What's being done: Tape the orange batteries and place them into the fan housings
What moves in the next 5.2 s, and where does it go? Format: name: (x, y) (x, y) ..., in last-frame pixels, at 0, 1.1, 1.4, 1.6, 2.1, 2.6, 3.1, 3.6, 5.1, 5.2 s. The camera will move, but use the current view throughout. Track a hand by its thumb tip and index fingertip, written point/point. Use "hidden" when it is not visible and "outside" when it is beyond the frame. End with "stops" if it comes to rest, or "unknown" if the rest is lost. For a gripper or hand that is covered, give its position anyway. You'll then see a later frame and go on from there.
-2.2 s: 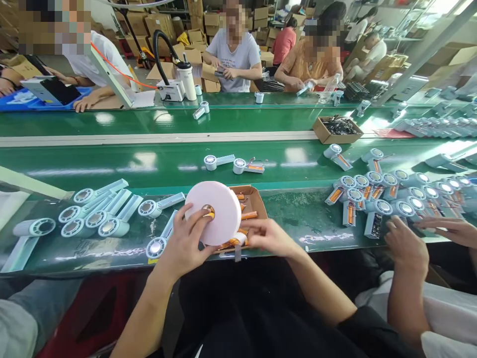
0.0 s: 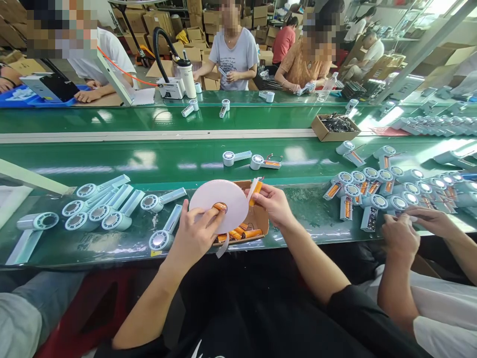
white tape roll: (219, 206) (235, 206) (235, 206) (235, 206) (235, 206) (235, 206) (235, 206) (235, 206) (192, 205) (203, 209)
light blue fan housing: (236, 157) (245, 160) (240, 169) (239, 167) (242, 168) (246, 169) (251, 168) (251, 168) (271, 164) (271, 164)
orange battery: (256, 192) (309, 179) (263, 165) (250, 162) (248, 167) (250, 169) hidden hidden (279, 166) (279, 166)
left hand: (216, 225)/(228, 211) (241, 168)/(239, 163) (236, 172)/(235, 168) (238, 168)/(236, 165) (244, 167)/(241, 164) (247, 165)/(244, 162) (251, 165)/(249, 163) (254, 166)/(251, 164) (206, 227)/(197, 209) (211, 231)/(205, 213)
right hand: (248, 196)/(246, 189) (304, 181)/(307, 173) (255, 165)/(257, 159) (244, 167)/(244, 161) (246, 174)/(242, 168) (246, 170)/(244, 172) (258, 169)/(256, 169) (252, 175)/(251, 173) (237, 217)/(233, 215) (241, 207)/(233, 206)

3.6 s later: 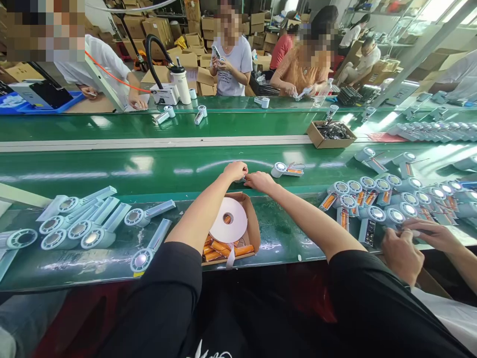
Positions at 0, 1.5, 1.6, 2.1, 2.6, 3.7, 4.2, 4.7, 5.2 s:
white tape roll: (228, 220) (180, 220) (191, 223) (200, 225) (205, 228) (220, 220) stops
light blue fan housing: (243, 179) (254, 189) stops
light blue fan housing: (149, 249) (149, 249) (149, 249) (149, 249) (149, 249) (149, 249) (158, 227) (223, 179) (226, 179)
orange battery: hidden hidden hidden hidden (236, 227) (279, 181) (280, 217) (255, 190) (233, 175)
left hand: (248, 175)/(245, 172) (193, 245)/(183, 227) (199, 249)/(192, 231) (191, 250)/(199, 230) (189, 254)/(208, 235) (223, 253)/(222, 225) (166, 232)/(168, 227) (224, 180)/(221, 177) (228, 176)/(226, 173)
right hand: (245, 184)/(245, 182) (228, 231)/(224, 230) (232, 221)/(224, 218) (236, 226)/(224, 221) (240, 223)/(232, 216) (281, 177)/(288, 169) (281, 212)/(288, 198) (251, 188)/(257, 180) (233, 177)/(230, 174)

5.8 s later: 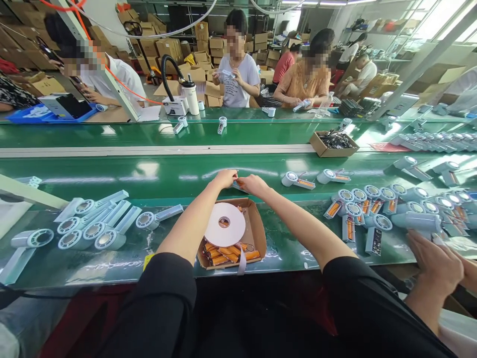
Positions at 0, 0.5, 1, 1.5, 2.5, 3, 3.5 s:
white tape roll: (224, 225) (224, 225) (224, 225) (220, 224) (202, 226) (199, 230) (214, 234)
light blue fan housing: (236, 185) (242, 184) (245, 184) (255, 188) stops
orange battery: (241, 184) (251, 185) (247, 186) (263, 191) stops
left hand: (238, 181)/(236, 178) (243, 179)/(240, 176) (247, 179)/(244, 176) (222, 251)/(230, 226) (213, 250)/(202, 230) (204, 251)/(198, 234) (199, 258)/(217, 240)
right hand: (241, 188)/(237, 184) (249, 183)/(244, 183) (244, 191)/(240, 186) (275, 223)/(276, 237) (222, 214)/(219, 214) (240, 217)/(242, 202) (238, 220)/(241, 207)

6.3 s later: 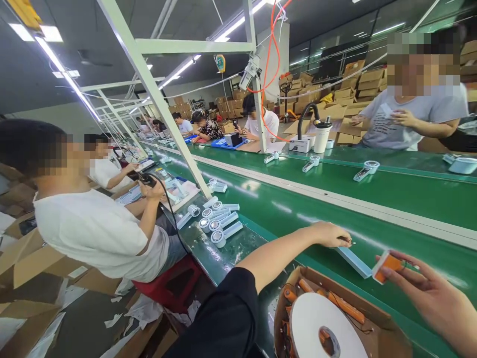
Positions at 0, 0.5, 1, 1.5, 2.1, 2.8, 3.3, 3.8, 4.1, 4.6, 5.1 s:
white tape roll: (326, 333) (326, 333) (326, 333) (326, 333) (339, 342) (275, 267) (293, 296) (297, 299) (312, 322) (322, 309) (322, 309)
light blue fan housing: (349, 257) (364, 256) (369, 262) (390, 276) outside stops
orange battery: hidden (397, 252) (385, 267) (405, 285) outside stops
orange battery: hidden hidden hidden hidden hidden (320, 301) (372, 337) (356, 344) outside outside hidden
left hand: (354, 248)/(352, 250) (361, 245)/(358, 248) (380, 260)/(370, 253) (391, 260)/(389, 257) outside/(342, 346) (278, 304)/(275, 273) (273, 306)/(297, 305) (270, 305)/(306, 313) outside/(320, 332) (277, 257)/(277, 242) (266, 237)/(273, 241)

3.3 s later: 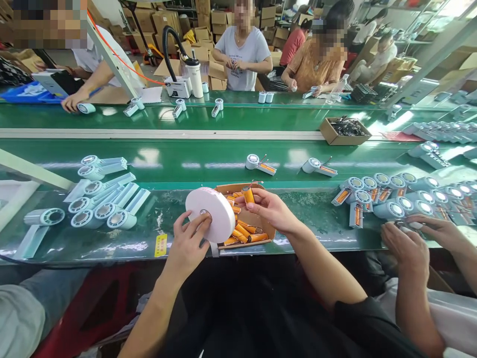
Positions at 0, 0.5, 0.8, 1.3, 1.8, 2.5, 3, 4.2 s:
white tape roll: (210, 214) (213, 214) (226, 218) (229, 208) (229, 208) (229, 208) (229, 208) hidden
light blue fan housing: hidden hidden hidden hidden (183, 185) (234, 169) (240, 167) (272, 158)
orange battery: (248, 197) (245, 208) (263, 197) (306, 188) (319, 197) (241, 164) (245, 167) (278, 162)
left hand: (201, 233)/(214, 216) (199, 233)/(221, 217) (234, 239)/(231, 220) (190, 200)/(186, 190) (176, 194)/(184, 194) (235, 167)/(232, 165) (238, 165)/(237, 161) unknown
right hand: (245, 206)/(237, 197) (243, 219)/(240, 204) (255, 200)/(263, 192) (304, 190)/(316, 177) (315, 199)/(321, 191) (240, 170)/(236, 165) (245, 171)/(241, 164) (248, 227)/(245, 226)

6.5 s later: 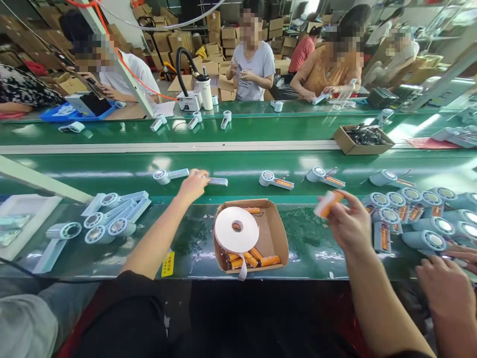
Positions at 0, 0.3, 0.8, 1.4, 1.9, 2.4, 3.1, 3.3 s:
white tape roll: (236, 229) (236, 229) (236, 229) (236, 229) (235, 227) (196, 215) (210, 224) (215, 224)
light blue fan housing: (211, 180) (230, 186) (233, 186) (234, 187) (247, 183) stops
orange battery: (329, 204) (253, 177) (236, 183) (239, 188) (254, 179) stops
left hand: (217, 188)/(217, 183) (225, 188)/(226, 188) (235, 182)/(232, 179) (241, 179)/(237, 177) (235, 253)/(243, 230) (203, 242)/(197, 221) (211, 249)/(209, 229) (212, 248)/(214, 229)
right hand: (326, 203)/(328, 193) (248, 178)/(247, 171) (237, 188)/(233, 183) (237, 193)/(235, 187) (294, 213)/(287, 213) (228, 287)/(227, 287) (251, 222)/(251, 219) (254, 222)/(254, 222)

